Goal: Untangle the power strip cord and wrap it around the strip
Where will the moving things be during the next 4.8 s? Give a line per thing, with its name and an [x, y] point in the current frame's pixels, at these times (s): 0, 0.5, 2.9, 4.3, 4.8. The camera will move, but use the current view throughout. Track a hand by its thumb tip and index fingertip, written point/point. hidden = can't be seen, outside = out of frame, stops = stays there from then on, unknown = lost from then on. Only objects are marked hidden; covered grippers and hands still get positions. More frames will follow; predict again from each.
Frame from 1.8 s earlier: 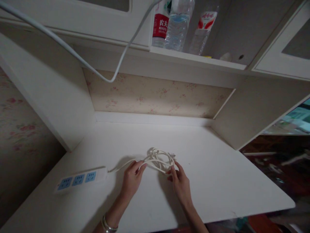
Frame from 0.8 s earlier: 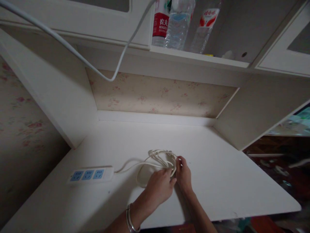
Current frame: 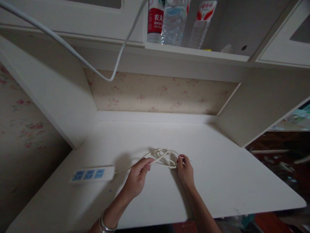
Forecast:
white power strip with cord: [92, 174] [92, 174] [87, 177] [87, 181] [88, 180]
left hand: [149, 164]/[154, 159] [138, 181]/[145, 179] [133, 176]/[136, 178] [154, 150]/[153, 149] [153, 143]/[152, 140]
right hand: [180, 157]/[178, 156] [180, 157]/[178, 157] [174, 117]/[174, 121] [173, 133]/[171, 131] [167, 153]/[168, 148]

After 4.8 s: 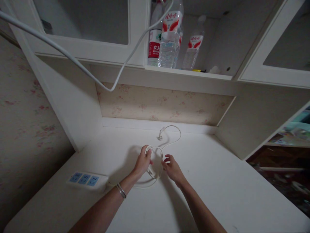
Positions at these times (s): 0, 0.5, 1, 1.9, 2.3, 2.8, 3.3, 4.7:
left hand: [150, 149]/[149, 147] [150, 148]/[150, 147] [147, 150]/[147, 145] [147, 146]/[147, 149] [146, 144]/[146, 148] [148, 146]/[149, 149] stops
right hand: [163, 160]/[165, 156] [158, 163]/[161, 164] [161, 166]/[159, 163] [155, 167]/[153, 163] [160, 175]/[160, 165] [158, 159]/[160, 159] [158, 172]/[158, 172] [176, 157]/[171, 149]

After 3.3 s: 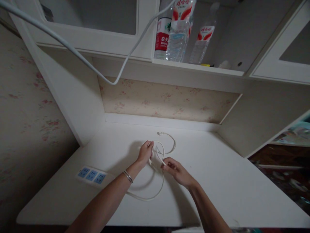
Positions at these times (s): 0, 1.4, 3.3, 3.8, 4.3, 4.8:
left hand: [153, 142]/[153, 147] [153, 142]/[154, 147] [151, 144]/[152, 145] [146, 144]/[144, 140] [161, 182]/[162, 178] [139, 143]/[140, 141]
right hand: [163, 167]/[163, 168] [182, 154]/[176, 145] [203, 135]/[200, 136] [219, 151]/[222, 153] unknown

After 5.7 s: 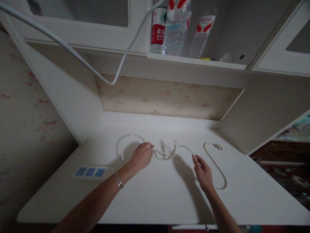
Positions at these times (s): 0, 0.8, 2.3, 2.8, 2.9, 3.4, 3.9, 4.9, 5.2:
left hand: [150, 151]/[155, 148] [161, 169]/[158, 171] [153, 163]/[154, 157] [145, 153]/[143, 155] [139, 147]/[138, 154] [143, 165]/[150, 167] [157, 150]/[163, 157] [126, 149]/[126, 149] [119, 150]/[118, 151]
right hand: [194, 158]/[192, 157] [186, 159]/[183, 159] [158, 155]/[155, 158] [164, 152]/[160, 157] [166, 151]/[162, 156] [173, 150]/[173, 148] [164, 151]/[160, 149] [184, 152]/[179, 146] [186, 152]/[183, 150]

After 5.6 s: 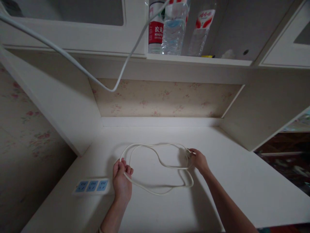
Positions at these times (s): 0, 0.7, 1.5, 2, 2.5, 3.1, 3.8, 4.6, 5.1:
white power strip with cord: [94, 186] [94, 188] [91, 191] [92, 192] [96, 189] [98, 186] [96, 186] [97, 185] [95, 188]
left hand: [124, 161]/[124, 160] [127, 166]/[128, 161] [145, 178]/[147, 166] [179, 188]/[176, 169] [199, 166]/[195, 153] [184, 164]/[186, 154] [170, 151]/[170, 156] [176, 158]/[177, 150] [175, 156]/[175, 148]
right hand: [192, 153]/[188, 151] [181, 156]/[182, 153] [216, 138]/[219, 138] unknown

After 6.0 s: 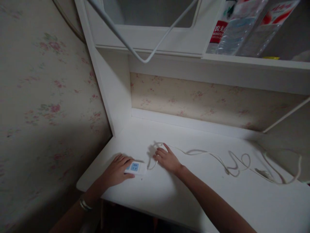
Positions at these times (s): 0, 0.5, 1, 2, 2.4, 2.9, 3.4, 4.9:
white power strip with cord: [131, 166] [151, 172] [160, 174] [156, 169] [162, 185] [160, 174] [158, 170] [149, 168]
left hand: [132, 175]/[135, 161] [154, 186]/[155, 165] [163, 187]/[162, 162] [156, 177]/[161, 163] [160, 192]/[165, 175] [159, 177]/[163, 165] [157, 174]/[161, 164] [153, 175]/[156, 156]
right hand: [157, 159]/[153, 157] [161, 164]/[153, 153] [164, 164]/[160, 164] [172, 182]/[175, 180] [176, 179]/[177, 174] [171, 182]/[169, 187] [174, 191]/[172, 191] [204, 153]/[199, 152]

